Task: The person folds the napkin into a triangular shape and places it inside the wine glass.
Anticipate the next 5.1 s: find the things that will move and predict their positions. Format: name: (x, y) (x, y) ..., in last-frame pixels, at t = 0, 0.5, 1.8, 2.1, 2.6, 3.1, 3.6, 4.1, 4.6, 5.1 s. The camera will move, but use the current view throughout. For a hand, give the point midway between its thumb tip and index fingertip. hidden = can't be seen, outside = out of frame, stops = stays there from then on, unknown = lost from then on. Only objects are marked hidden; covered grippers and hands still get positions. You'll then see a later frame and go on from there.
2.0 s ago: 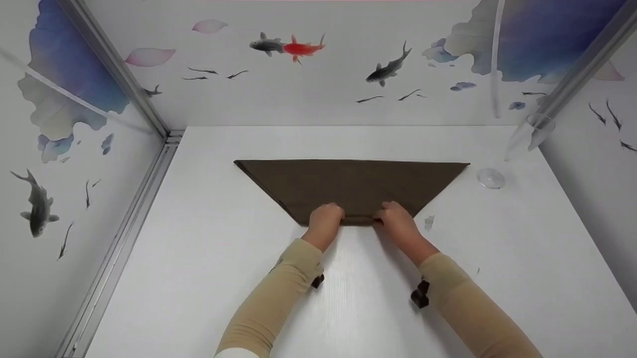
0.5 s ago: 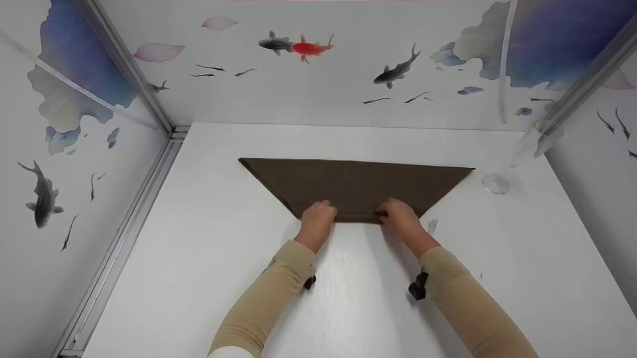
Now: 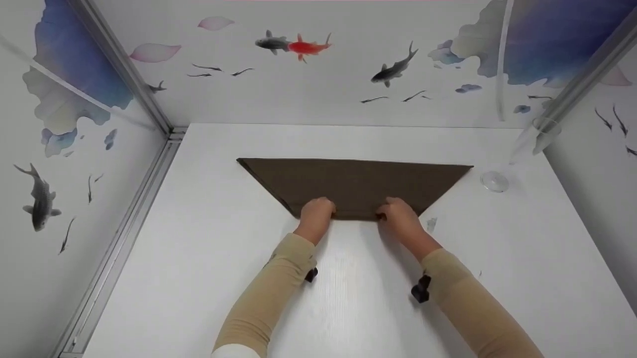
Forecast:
brown cloth napkin: (355, 188) (355, 187) (356, 185) (355, 186) (355, 194) (354, 200) (355, 205) stops
left hand: (336, 214) (336, 212) (332, 209) (332, 210) (330, 216) (330, 223) stops
right hand: (385, 217) (387, 216) (384, 211) (385, 213) (384, 221) (385, 228) (385, 234) stops

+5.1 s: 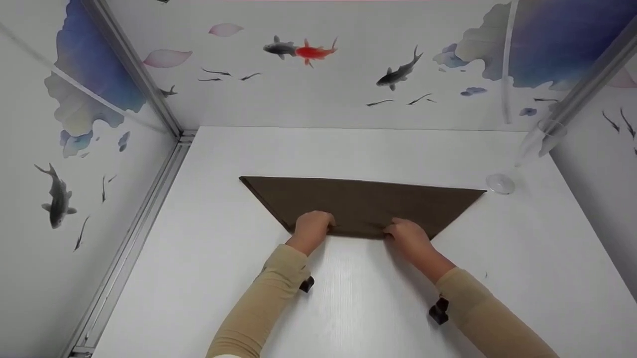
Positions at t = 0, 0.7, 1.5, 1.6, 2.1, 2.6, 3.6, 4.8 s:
right hand: (393, 236) (392, 231) (392, 230) (392, 229) (392, 229) (390, 229) (391, 227) (390, 222)

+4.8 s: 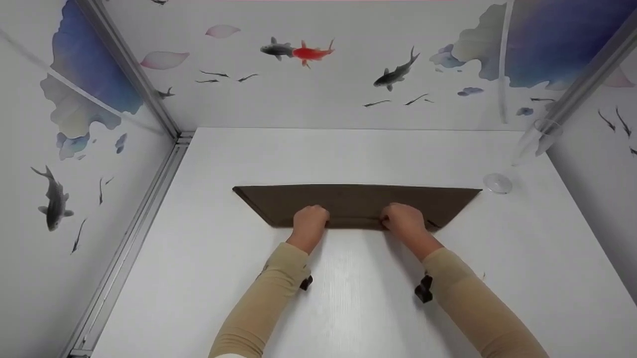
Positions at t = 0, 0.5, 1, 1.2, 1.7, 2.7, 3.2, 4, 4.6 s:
left hand: (328, 223) (329, 220) (328, 218) (328, 218) (326, 219) (320, 221) (317, 221) (314, 223) (316, 230)
right hand: (388, 223) (392, 224) (395, 225) (394, 225) (394, 222) (396, 227) (398, 227) stops

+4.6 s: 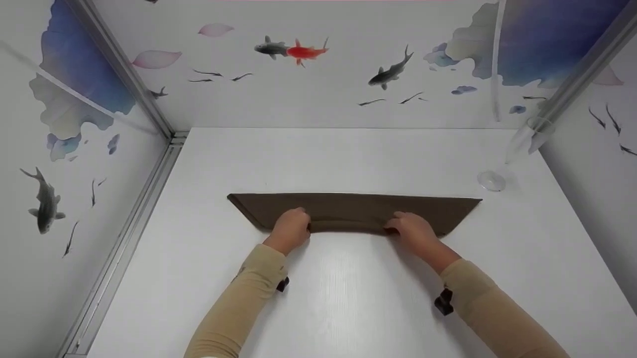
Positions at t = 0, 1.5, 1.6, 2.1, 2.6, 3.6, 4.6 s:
left hand: (312, 230) (314, 219) (313, 219) (306, 219) (302, 218) stops
right hand: (396, 230) (395, 222) (396, 222) (404, 223) (406, 224) (409, 224) (411, 229)

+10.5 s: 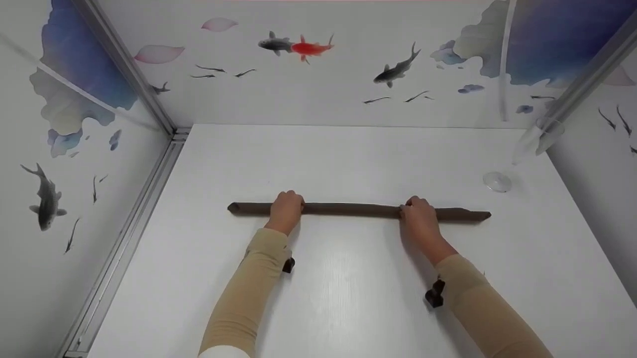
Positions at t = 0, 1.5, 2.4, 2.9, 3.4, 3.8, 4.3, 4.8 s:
brown cloth napkin: (356, 210) (355, 210) (356, 210) (354, 210) (355, 209) (355, 208) (354, 205) (354, 194)
left hand: (307, 207) (307, 207) (315, 209) (337, 211) (354, 211) (354, 209) (355, 206) (357, 194)
right hand: (406, 213) (361, 209) (362, 209) (363, 211) (364, 211) (363, 209) (363, 208) (362, 196)

